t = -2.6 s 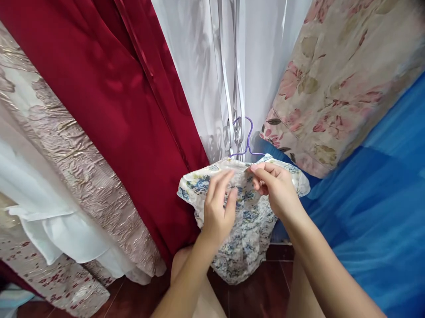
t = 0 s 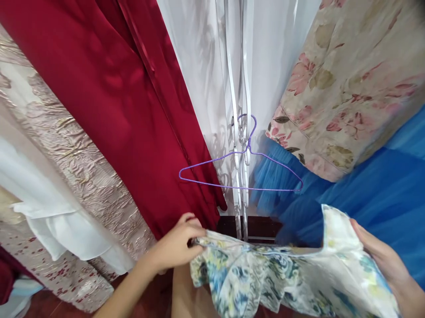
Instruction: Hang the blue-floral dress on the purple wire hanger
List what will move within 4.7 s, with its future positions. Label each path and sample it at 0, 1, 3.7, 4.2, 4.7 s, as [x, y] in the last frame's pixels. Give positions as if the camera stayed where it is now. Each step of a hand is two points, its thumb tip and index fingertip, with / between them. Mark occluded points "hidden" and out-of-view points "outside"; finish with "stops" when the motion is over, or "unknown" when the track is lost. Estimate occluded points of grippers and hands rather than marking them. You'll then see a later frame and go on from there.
blue-floral white dress: [292, 278] [234, 221] hidden hidden [241, 229]
purple wire hanger: [243, 164] [243, 164] hidden hidden [232, 155]
left hand: [204, 247]/[201, 248] [207, 167]/[210, 169] unknown
right hand: [340, 220]/[318, 224] [265, 202]/[258, 204] unknown

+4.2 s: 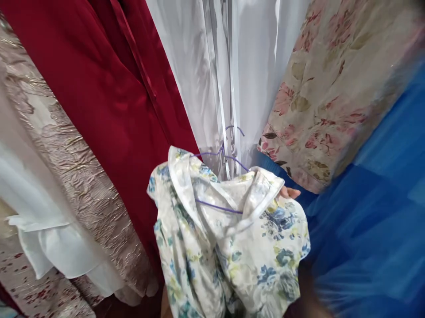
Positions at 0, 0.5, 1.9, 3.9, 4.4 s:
blue-floral white dress: hidden [234, 242] [225, 227] [287, 274] [239, 239]

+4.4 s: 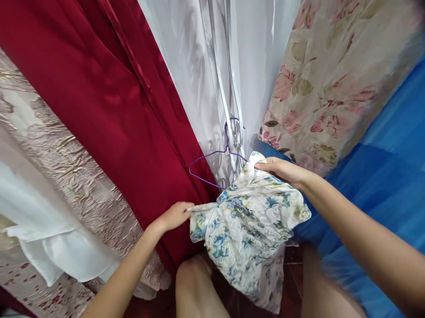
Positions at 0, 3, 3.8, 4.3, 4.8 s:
blue-floral white dress: [251, 228] [233, 215] [234, 220] [249, 206] [247, 212]
right hand: [254, 167]/[255, 175] [248, 238]/[253, 246] [252, 247]/[257, 262] [254, 254]/[255, 269] [251, 199]/[260, 214]

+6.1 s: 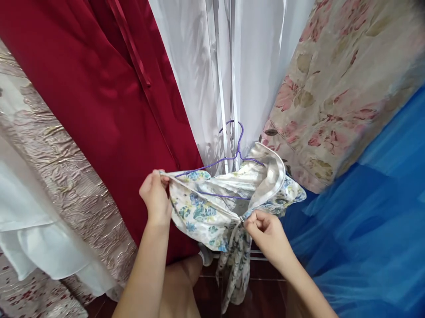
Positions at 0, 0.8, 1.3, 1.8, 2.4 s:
blue-floral white dress: [236, 212] [288, 245] [295, 273] [297, 277] [224, 224]
left hand: [162, 171]/[166, 175] [256, 234]/[261, 242] [277, 311]/[275, 267] [222, 259]/[220, 263] [188, 169]/[195, 172]
right hand: [244, 226]/[252, 232] [253, 271]/[245, 252] [301, 285]/[285, 259] [341, 239]/[313, 225] [270, 204]/[267, 182]

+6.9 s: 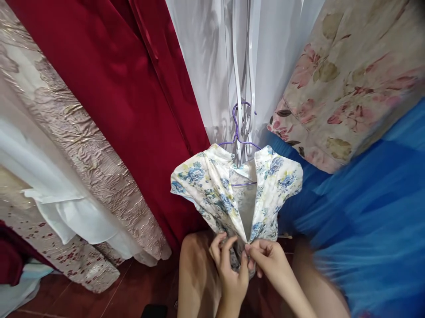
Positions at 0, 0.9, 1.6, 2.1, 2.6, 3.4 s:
blue-floral white dress: [236, 201] [237, 204] [239, 195] [246, 252] [294, 229] [246, 199]
left hand: [238, 250]/[234, 239] [224, 190]/[223, 174] [171, 165]/[174, 170] [253, 207]/[256, 210] [253, 230]/[255, 231] [188, 186]/[186, 189]
right hand: [243, 245]/[250, 261] [241, 166]/[241, 170] [248, 214]/[252, 219] [244, 227]/[241, 235] unknown

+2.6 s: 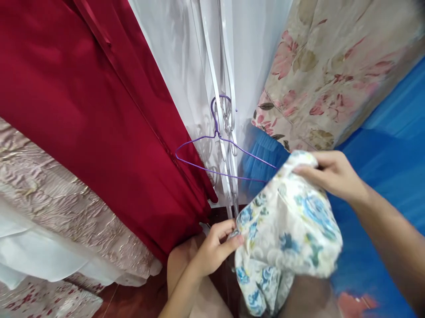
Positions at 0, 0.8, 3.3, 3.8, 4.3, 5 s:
blue-floral white dress: [287, 231] [235, 205] [251, 217] [247, 228] [229, 209] [220, 209]
purple wire hanger: [220, 152] [220, 152] hidden hidden [239, 145] [239, 145]
left hand: [245, 239]/[247, 238] [170, 196]/[167, 201] unknown

